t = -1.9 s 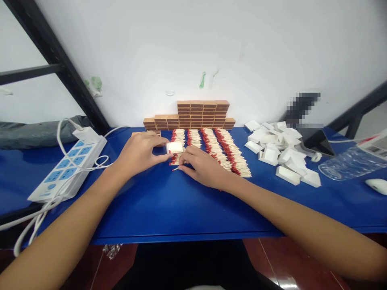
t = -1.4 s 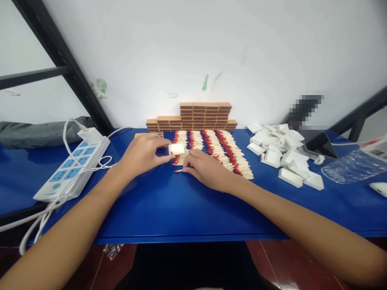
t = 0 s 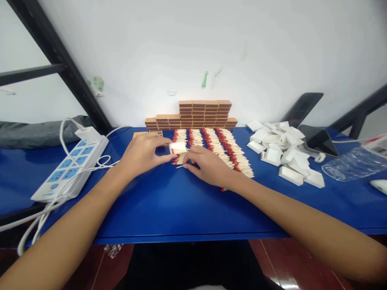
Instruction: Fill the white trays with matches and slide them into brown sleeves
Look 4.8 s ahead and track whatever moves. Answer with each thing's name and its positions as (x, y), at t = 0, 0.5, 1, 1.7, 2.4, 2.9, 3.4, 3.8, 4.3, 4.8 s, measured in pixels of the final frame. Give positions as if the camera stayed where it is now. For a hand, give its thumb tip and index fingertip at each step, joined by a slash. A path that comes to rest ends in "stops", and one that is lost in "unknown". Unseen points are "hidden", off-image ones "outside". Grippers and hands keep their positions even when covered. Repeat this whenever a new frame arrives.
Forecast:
white matchbox tray: (178, 147) (178, 150) (182, 151) (177, 147) (187, 159) (178, 145) (178, 146) (178, 147) (179, 151) (178, 146)
red-tipped match: hidden hidden hidden (182, 169) (185, 156) hidden hidden hidden hidden hidden
left hand: (173, 153)/(171, 146) (175, 155)/(172, 147) (181, 159)/(176, 149) (174, 153)/(172, 146) (185, 166)/(183, 154) (175, 152)/(172, 145) (175, 153)/(172, 147) (175, 153)/(172, 147) (177, 156)/(174, 149) (176, 153)/(173, 147)
right hand: (185, 164)/(184, 166) (189, 163)/(190, 166) (191, 153)/(192, 156) (186, 167)/(187, 169) (191, 154)/(192, 156) (186, 163)/(187, 164) (190, 164)/(190, 165) (189, 163)/(188, 164) (191, 157)/(191, 160) (190, 155)/(190, 158)

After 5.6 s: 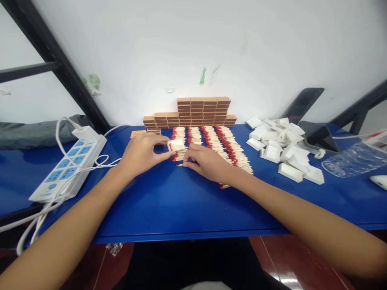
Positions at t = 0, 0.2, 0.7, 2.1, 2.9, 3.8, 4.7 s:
white matchbox tray: (176, 145) (175, 146) (184, 155) (184, 156) (176, 145) (185, 155) (175, 143)
red-tipped match: (180, 165) (182, 166) (183, 152) hidden hidden hidden hidden
red-tipped match: hidden hidden hidden hidden (178, 164) (184, 152) hidden
left hand: (173, 152)/(171, 144) (173, 152)/(171, 145) (182, 162)/(180, 151) (182, 163)/(180, 151) (173, 151)/(171, 144) (182, 163)/(180, 151) (173, 148)/(170, 144)
right hand: (185, 163)/(185, 165) (186, 162)/(188, 164) (187, 152)/(190, 154) (190, 151)/(191, 154) (185, 162)/(186, 164) (190, 153)/(192, 155) (186, 161)/(186, 162)

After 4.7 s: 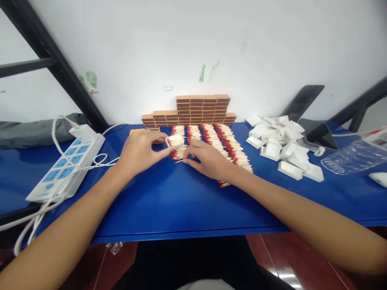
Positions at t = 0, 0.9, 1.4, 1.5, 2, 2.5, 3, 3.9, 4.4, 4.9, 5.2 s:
white matchbox tray: (175, 141) (175, 144) (176, 143) (175, 143) (175, 144) (176, 146) (184, 153) (175, 145) (175, 145) (186, 156) (187, 156)
red-tipped match: hidden hidden hidden hidden hidden hidden hidden (183, 163) (184, 163) (185, 152) hidden
left hand: (172, 147)/(169, 142) (172, 150)/(170, 143) (174, 150)/(170, 144) (173, 150)/(171, 144) (173, 150)/(170, 145) (174, 152)/(171, 145) (182, 160)/(179, 149) (173, 150)/(170, 144) (173, 151)/(170, 144) (183, 164)/(181, 151) (185, 164)/(183, 152)
right hand: (186, 159)/(185, 161) (187, 160)/(188, 161) (188, 159)/(187, 158) (188, 159)/(188, 160) (189, 159)/(189, 161) (189, 158)/(190, 160) (189, 152)/(190, 154) (189, 161)/(188, 163) (190, 160)/(190, 162) (189, 152)/(192, 153) (187, 153)/(192, 154)

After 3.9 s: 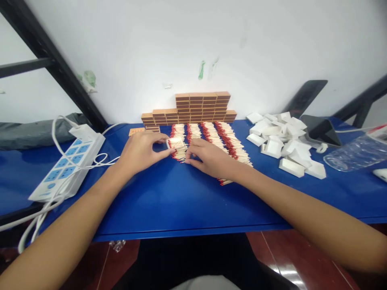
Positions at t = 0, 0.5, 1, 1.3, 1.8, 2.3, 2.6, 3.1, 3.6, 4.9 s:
white matchbox tray: (175, 143) (175, 144) (186, 155) (186, 154) (176, 143) (176, 144) (183, 153) (175, 141) stops
red-tipped match: (183, 162) (184, 162) (185, 151) hidden hidden hidden hidden hidden hidden hidden
red-tipped match: hidden hidden hidden hidden (183, 160) (183, 161) (184, 149) hidden hidden hidden
left hand: (172, 149)/(170, 143) (172, 150)/(170, 143) (183, 163)/(181, 149) (184, 163)/(182, 151) (174, 149)/(170, 143) (174, 150)/(171, 143) (182, 160)/(178, 149) (175, 148)/(171, 143) stops
right hand: (189, 159)/(188, 161) (189, 158)/(190, 161) (189, 150)/(191, 152) (187, 151)/(191, 153) (188, 159)/(185, 158) (189, 157)/(189, 160) (190, 148)/(191, 150) (188, 152)/(187, 154) (188, 157)/(188, 159) (185, 156)/(182, 158)

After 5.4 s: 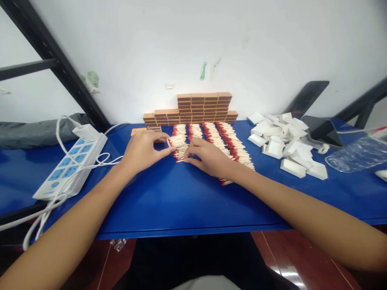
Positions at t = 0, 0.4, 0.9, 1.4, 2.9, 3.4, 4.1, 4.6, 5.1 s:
white matchbox tray: (176, 141) (180, 147) (178, 143) (175, 142) (175, 144) (177, 145) (178, 146) (179, 145) (182, 149)
red-tipped match: (180, 161) (184, 148) hidden hidden hidden hidden hidden hidden hidden
red-tipped match: hidden hidden hidden hidden (183, 162) (189, 153) (192, 145) (195, 143) (192, 145)
left hand: (174, 148)/(171, 142) (178, 153)/(175, 146) (177, 150)/(174, 144) (175, 147)/(171, 143) (174, 149)/(171, 145) (175, 149)/(172, 144) (176, 150)/(172, 144) (176, 151)/(173, 144) (180, 155)/(177, 146)
right hand: (187, 158)/(186, 160) (190, 149)/(191, 151) (190, 147)/(191, 149) (188, 156)/(187, 158) (190, 159)/(191, 161) (196, 150)/(196, 153) (201, 143)/(201, 146) (202, 140)/(202, 144) (200, 142)/(199, 146)

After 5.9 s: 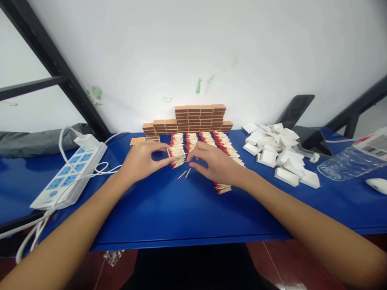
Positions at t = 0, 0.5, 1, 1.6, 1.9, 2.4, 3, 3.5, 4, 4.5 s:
white matchbox tray: (176, 151) (176, 152) (177, 155) (176, 152) (171, 148) (171, 149) (173, 150) (183, 161) (172, 149) (173, 150)
red-tipped match: (181, 175) (181, 175) (182, 165) hidden hidden hidden hidden hidden hidden hidden
red-tipped match: (187, 173) (183, 177) (183, 166) hidden hidden hidden hidden hidden hidden hidden
red-tipped match: hidden hidden hidden hidden hidden (179, 170) (181, 167) (183, 158) hidden hidden
left hand: (175, 159)/(172, 152) (174, 158)/(171, 153) (175, 161)/(173, 155) (176, 160)/(173, 153) (171, 154)/(166, 149) (171, 155)/(167, 150) (172, 157)/(168, 152) (182, 167)/(178, 159) (171, 155)/(167, 150) (171, 156)/(168, 151)
right hand: (191, 163)/(188, 164) (187, 174)/(186, 174) (188, 164)/(189, 166) (189, 154)/(188, 156) (184, 165)/(184, 166) (185, 166)/(185, 168) (188, 164)/(188, 168) (188, 158)/(189, 162) (184, 166)/(184, 166) (185, 167)/(185, 167)

